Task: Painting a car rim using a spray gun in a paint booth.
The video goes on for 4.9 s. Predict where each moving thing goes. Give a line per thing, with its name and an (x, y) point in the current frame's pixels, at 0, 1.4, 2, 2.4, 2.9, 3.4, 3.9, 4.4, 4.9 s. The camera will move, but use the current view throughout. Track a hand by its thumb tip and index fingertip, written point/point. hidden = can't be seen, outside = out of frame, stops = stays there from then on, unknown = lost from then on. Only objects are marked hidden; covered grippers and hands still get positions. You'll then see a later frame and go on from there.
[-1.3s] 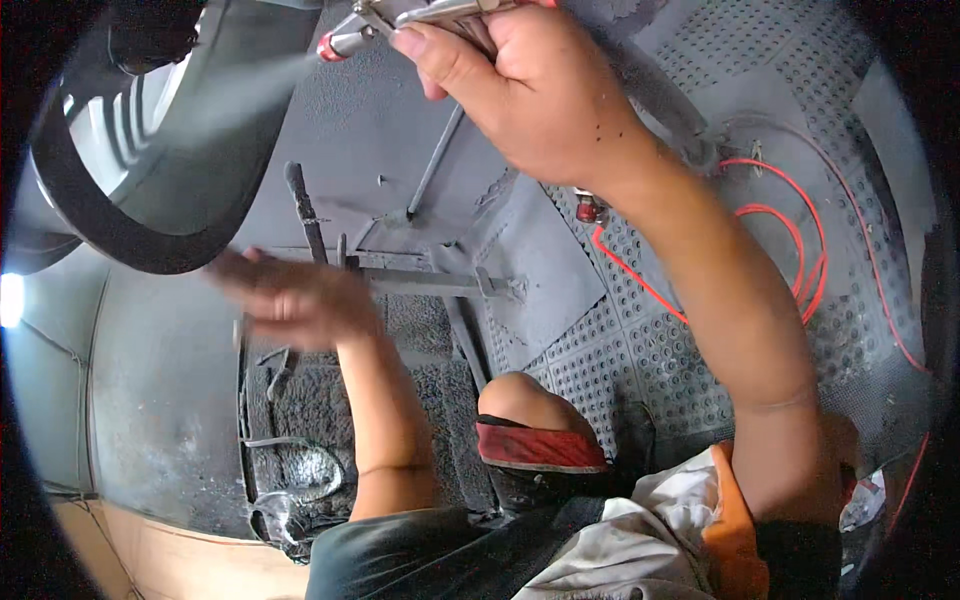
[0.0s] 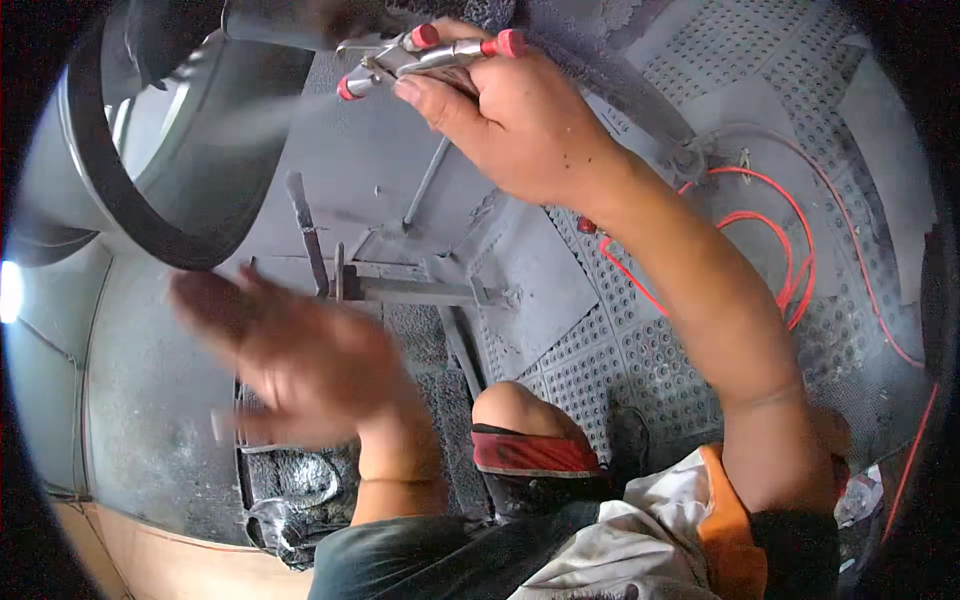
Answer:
silver spray gun with red knobs: (427, 60) (369, 56) (377, 26) (393, 19) (405, 32) (416, 41) (410, 68) (430, 75) (431, 71)
silver alloy car rim: (165, 120) (146, 144) (141, 124) (147, 115) (155, 129) (149, 130) (132, 129) (147, 129) (146, 137)
left hand: (212, 407)/(187, 293) (216, 360)/(190, 269) (222, 327)/(207, 249) (224, 296)/(218, 233) (236, 480)/(151, 355) (224, 435)/(166, 322) (277, 544)/(145, 397) (237, 333)/(193, 271) (228, 309)/(205, 258)
right hand: (399, 92)/(414, 79) (385, 56)/(385, 56) (364, 51)/(386, 23) (391, 25)/(392, 17) (393, 50)/(395, 47) (404, 74)/(421, 54) (405, 102)/(440, 122) (416, 108)/(450, 119) (424, 101)/(443, 94)

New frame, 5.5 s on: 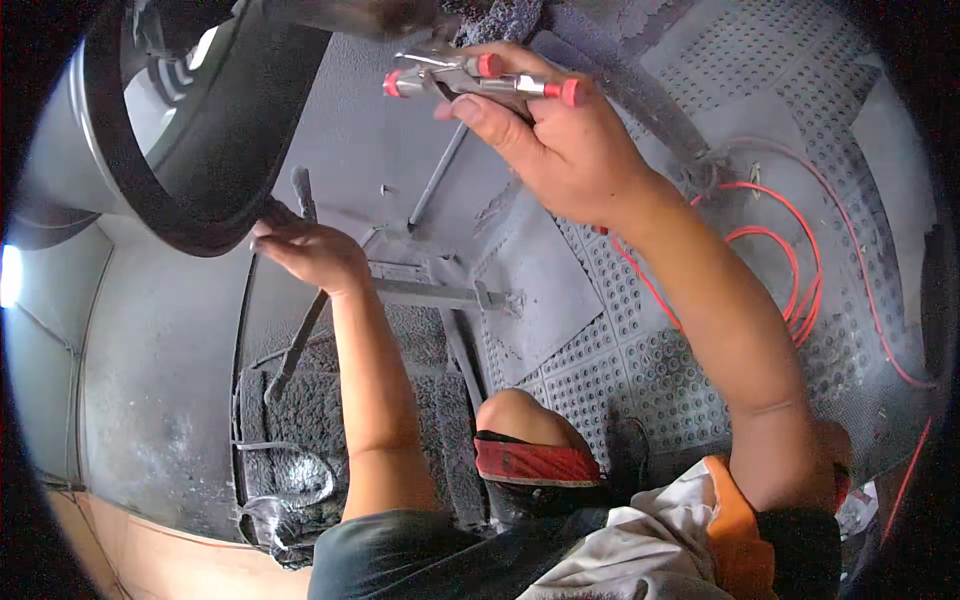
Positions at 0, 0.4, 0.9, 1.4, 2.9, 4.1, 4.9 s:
silver spray gun with red knobs: (473, 81) (468, 88) (478, 90) (458, 93) (409, 55) (427, 57) (769, 65)
silver alloy car rim: (165, 112) (179, 111) (193, 123) (176, 121) (183, 114) (188, 124) (133, 103)
left hand: (246, 258)/(239, 199) (246, 448)/(181, 299) (261, 441)/(198, 309) (253, 429)/(193, 316) (220, 425)/(180, 286) (250, 447)/(177, 301) (401, 206)/(221, 131)
right hand: (462, 112)/(468, 85) (454, 119)/(478, 128) (467, 118)/(485, 123) (448, 125)/(466, 125) (427, 53)/(424, 59) (422, 106)/(431, 66) (753, 117)/(745, 77)

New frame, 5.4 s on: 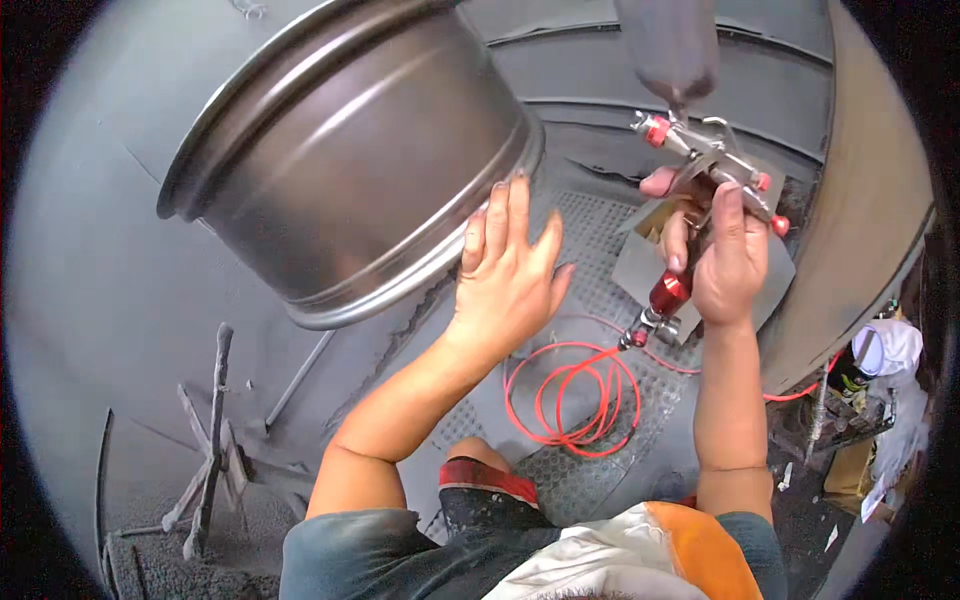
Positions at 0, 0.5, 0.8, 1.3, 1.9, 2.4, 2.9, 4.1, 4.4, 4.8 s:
silver spray gun with red knobs: (705, 157) (726, 63) (696, 11) outside outside (662, 4) (659, 1) hidden hidden (769, 524)
silver alloy car rim: (360, 157) (381, 148) (352, 158) (360, 159) (375, 156) (382, 166) (328, 151) (346, 144) stops
left hand: (562, 269)/(556, 222) (431, 323)/(430, 313) (330, 335)/(309, 315) (335, 296)/(300, 282) (277, 296)/(298, 295) (270, 272)/(304, 262) (281, 291)/(312, 290) unknown
right hand: (734, 183)/(679, 161) (763, 81)/(696, 75) (724, 27)/(687, 51) (688, 3)/(667, 42) (680, 1)/(661, 32) (680, 14)/(661, 38) (676, 19)/(662, 18) outside outside outside/(711, 586)

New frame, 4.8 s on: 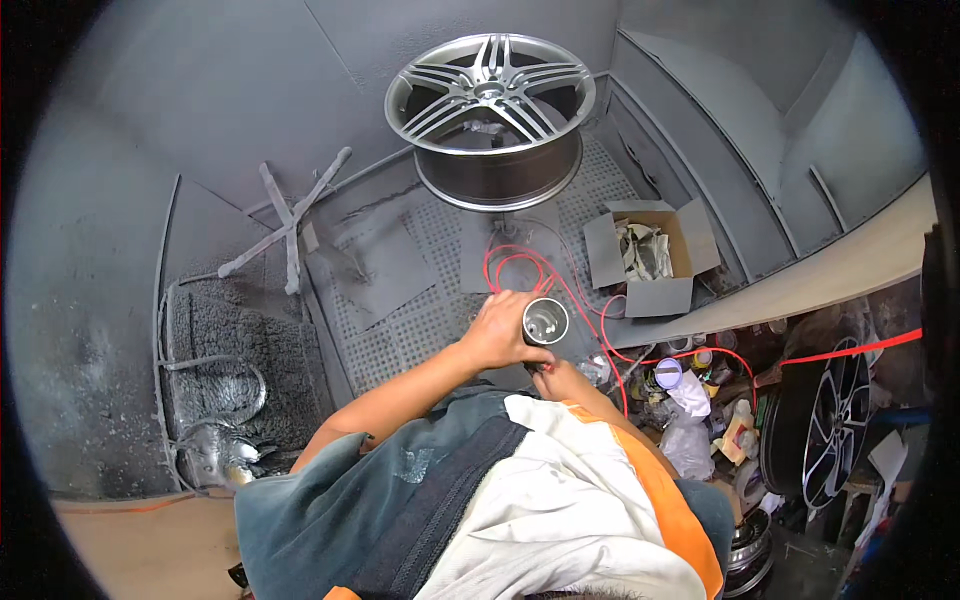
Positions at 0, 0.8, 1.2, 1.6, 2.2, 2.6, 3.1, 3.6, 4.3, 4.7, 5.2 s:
silver spray gun with red knobs: (546, 333) (527, 290) (500, 152) (623, 74) (583, 91) (537, 88) (597, 73) (565, 102) (559, 124) (590, 122) (604, 129)
left hand: (546, 346)/(540, 299) (495, 271)/(507, 278) (458, 298)/(462, 308) (431, 203)/(435, 205) (473, 224)/(477, 224) (497, 235)/(502, 231) (441, 216)/(444, 213) (467, 235)/(471, 233) (476, 241)/(483, 242) (452, 226)/(458, 226) (475, 244)/(481, 244)
right hand: (530, 373)/(530, 360) (518, 310)/(514, 285) (490, 174)/(488, 171) (608, 91)/(604, 106) (578, 111)/(577, 125) (528, 112)/(532, 119) (588, 97)/(594, 115) (557, 124)/(563, 137) (553, 155)/(553, 148) (581, 149)/(585, 143) (590, 158)/(595, 148)

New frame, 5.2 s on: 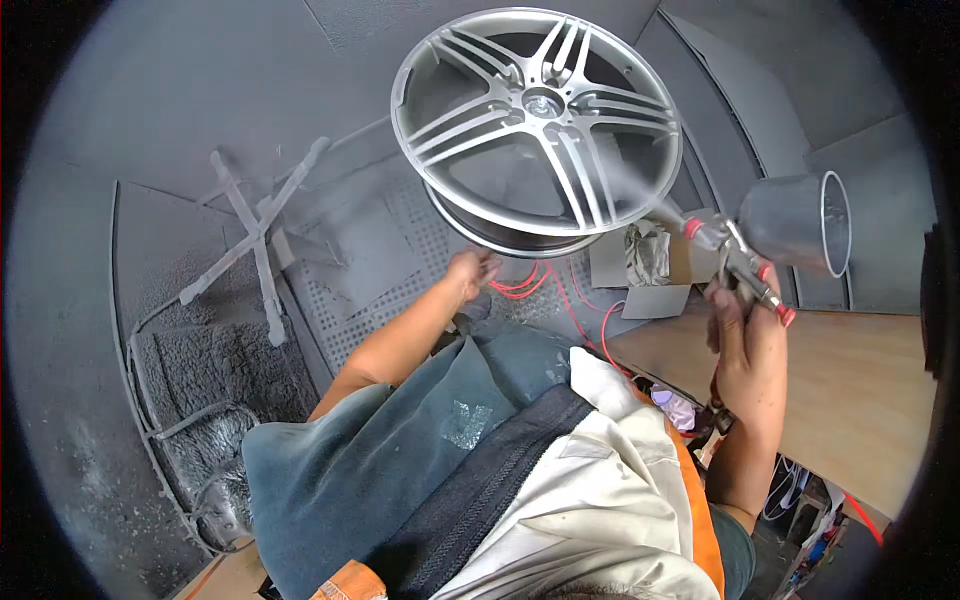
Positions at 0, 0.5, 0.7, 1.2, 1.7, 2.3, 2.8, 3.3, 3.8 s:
silver spray gun with red knobs: (744, 258) (712, 282) (747, 251) (729, 268) (702, 305) (715, 305) (739, 298) (784, 321) (711, 324)
left hand: (486, 252)/(492, 251) (477, 242)/(483, 241) (501, 254)/(506, 255) (465, 233)/(473, 233) (478, 240)/(484, 237) (452, 231)/(460, 228) (497, 256)/(502, 259) (462, 242)/(468, 240) (473, 251)/(478, 250)
right hand: (721, 295)/(723, 273) (697, 325)/(697, 304) (726, 291)/(728, 273) (711, 313)/(708, 303) (691, 345)/(690, 317) (710, 340)/(704, 327) (721, 333)/(715, 334) (750, 348)/(737, 352) (700, 356)/(692, 360)

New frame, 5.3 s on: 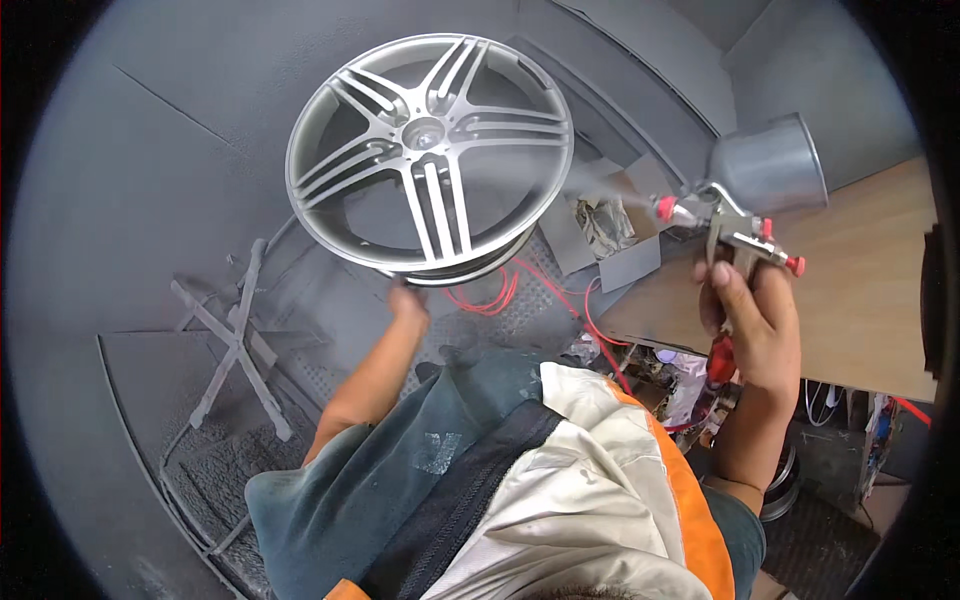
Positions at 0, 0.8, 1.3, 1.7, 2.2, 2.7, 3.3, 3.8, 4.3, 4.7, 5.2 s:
silver spray gun with red knobs: (732, 225) (734, 284) (723, 267) (750, 243) (748, 232) (733, 215) (748, 277) (723, 273) (697, 272) (740, 238) (755, 225)
silver alloy car rim: (429, 154) (425, 157) (425, 159) (422, 159) (420, 161) (417, 160) (424, 156) (422, 153) (442, 147) (490, 181) (480, 188)
left hand: (398, 275)/(409, 272) (372, 276)/(382, 269) (392, 282)/(402, 278) (359, 271)/(369, 265) (389, 282)/(403, 284) (355, 263)/(361, 264) (391, 275)/(401, 278) (536, 378)/(546, 369) (486, 324)/(484, 316) (472, 321)/(474, 308) (402, 278)/(412, 277)
right hand: (724, 255)/(712, 266) (712, 325)/(703, 319) (703, 308)/(696, 297) (726, 276)/(718, 277) (726, 268)/(715, 274) (709, 249)/(696, 256) (731, 297)/(720, 310) (717, 302)/(707, 313) (706, 305)/(693, 310) (722, 277)/(708, 288) (740, 248)/(737, 261)

